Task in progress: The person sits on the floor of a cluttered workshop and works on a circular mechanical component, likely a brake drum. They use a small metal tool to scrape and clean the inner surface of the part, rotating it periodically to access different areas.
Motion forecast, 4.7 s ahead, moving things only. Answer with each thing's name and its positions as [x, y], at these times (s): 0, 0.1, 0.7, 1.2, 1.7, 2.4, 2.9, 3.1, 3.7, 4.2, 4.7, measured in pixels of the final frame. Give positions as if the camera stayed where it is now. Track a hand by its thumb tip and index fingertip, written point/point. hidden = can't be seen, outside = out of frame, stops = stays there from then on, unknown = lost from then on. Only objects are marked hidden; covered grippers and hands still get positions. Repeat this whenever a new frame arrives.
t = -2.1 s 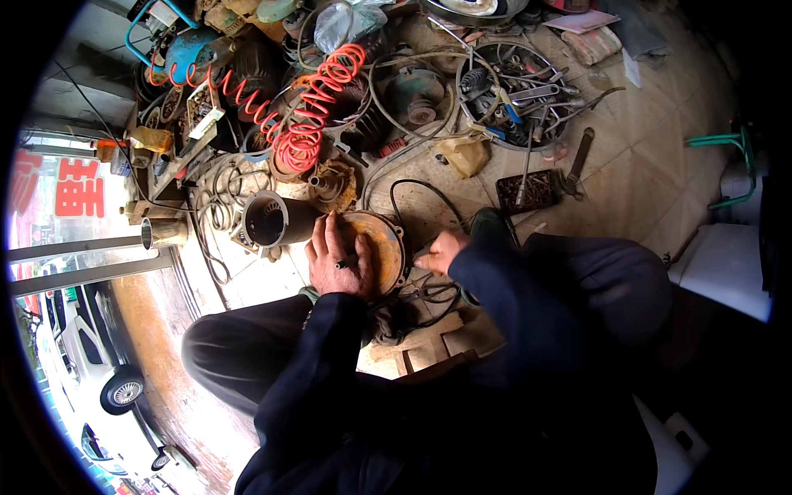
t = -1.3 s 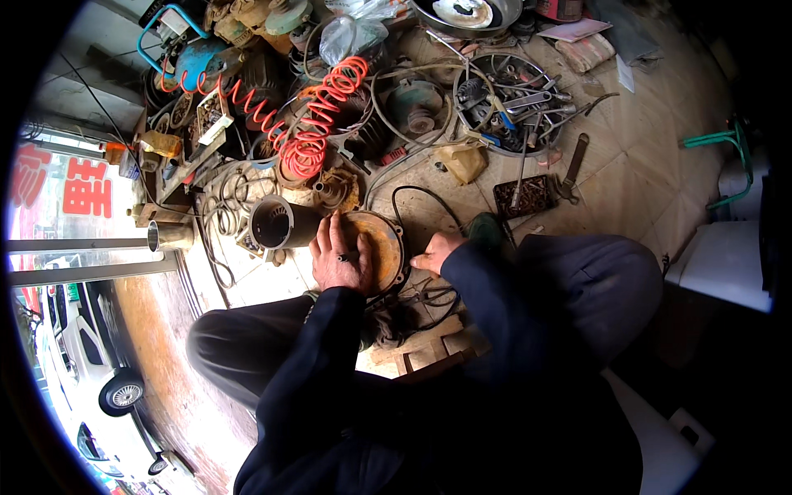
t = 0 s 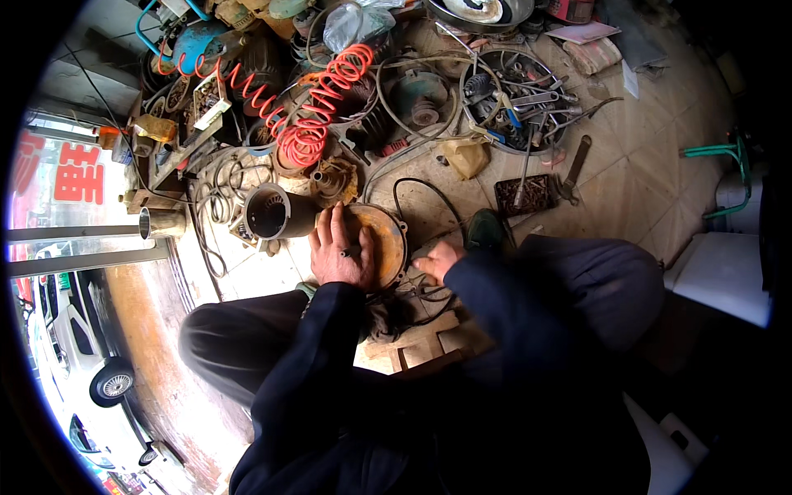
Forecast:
small silver wrench: [411, 265] [413, 269] [413, 266] [410, 259] [419, 278] [407, 210] [425, 237] [410, 249] [406, 255] [399, 273] [424, 247]
left hand: [363, 232]/[337, 204] [363, 233]/[336, 205] [362, 229]/[339, 200] [360, 231]/[337, 202] [370, 235]/[347, 203] [329, 248]/[306, 233] [360, 204]/[355, 204] [343, 194]/[339, 175] [365, 221]/[334, 194] stops
right hand: [412, 265]/[430, 278] [414, 267]/[427, 282] [410, 259]/[428, 273] [414, 257]/[436, 265] [418, 277]/[431, 292] [397, 215]/[415, 222] [410, 244]/[418, 260] [399, 261]/[407, 276] [409, 254]/[424, 267] [398, 271]/[391, 280] [428, 247]/[430, 246]

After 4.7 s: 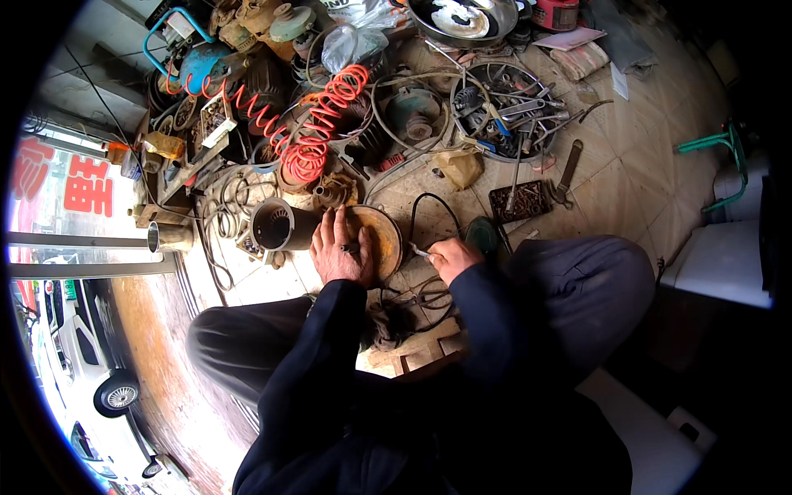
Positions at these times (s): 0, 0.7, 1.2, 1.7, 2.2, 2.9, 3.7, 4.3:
small silver wrench: [423, 254] [414, 242] [407, 266] [412, 247] [413, 260] [416, 255] [414, 264] [421, 256]
right hand: [426, 254]/[429, 253] [413, 249]/[429, 251] [411, 262]/[410, 279] [414, 255]/[431, 260] [410, 263]/[422, 276] [416, 256]/[434, 265] [411, 265]/[420, 279] [418, 261]/[425, 260]

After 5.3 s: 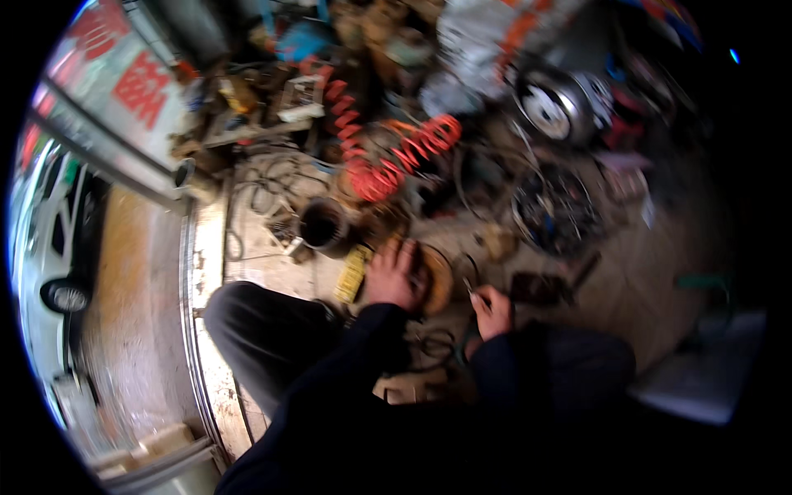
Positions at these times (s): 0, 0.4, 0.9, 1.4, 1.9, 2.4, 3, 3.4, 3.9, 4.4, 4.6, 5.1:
small silver wrench: [473, 292] [463, 300] [447, 296] [448, 283] [429, 318] [445, 304] [427, 318] [441, 308] [437, 313] [428, 318] [457, 307] [436, 312]
right hand: [472, 296]/[473, 293] [464, 302]/[465, 305] [448, 303]/[454, 305] [449, 297]/[455, 291] [432, 314]/[423, 324] [445, 305]/[452, 313] [424, 312]/[413, 322] [444, 308]/[445, 321] [437, 314]/[442, 330] [424, 317]/[413, 324] [457, 308]/[454, 329] [436, 311]/[437, 330]

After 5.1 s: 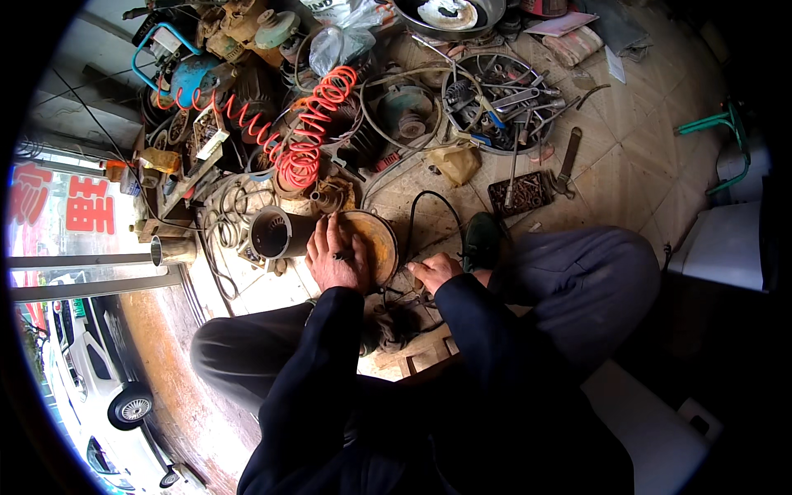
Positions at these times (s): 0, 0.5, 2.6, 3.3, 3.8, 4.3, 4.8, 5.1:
small silver wrench: [408, 266] [409, 270] [408, 285] [408, 268] [410, 275] [405, 278] [398, 196] [379, 194]
right hand: [406, 265]/[419, 283] [405, 267]/[425, 283] [402, 283]/[394, 290] [406, 267]/[416, 291] [407, 275]/[414, 295] [403, 275]/[395, 286] [383, 206]/[401, 208] [373, 206]/[398, 210]

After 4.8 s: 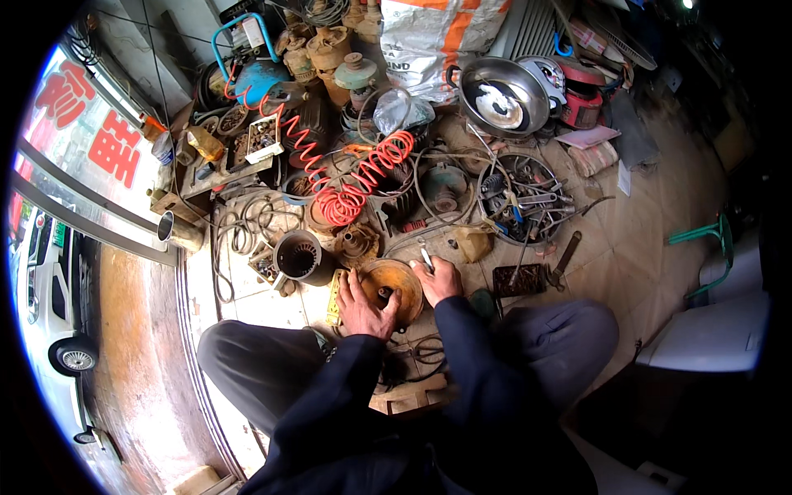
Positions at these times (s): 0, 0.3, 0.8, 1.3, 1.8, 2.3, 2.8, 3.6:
rusty round metal housing: [386, 293] [390, 295] [377, 297] [366, 294] [365, 298] [370, 301] [374, 300] [378, 304]
small silver wrench: [427, 257] [412, 252] [426, 307] [415, 316] hidden hidden hidden hidden
left hand: [394, 294]/[350, 272] [393, 288]/[359, 269] [378, 291]/[379, 258] [370, 285]/[354, 254] [361, 288]/[353, 260] [369, 291]/[358, 260] stops
right hand: [414, 262]/[426, 269] [405, 260]/[422, 269] [429, 312]/[426, 322] [417, 318]/[418, 330] [409, 317]/[412, 330] [406, 316]/[408, 326] [410, 319]/[415, 332] [407, 330]/[408, 343]

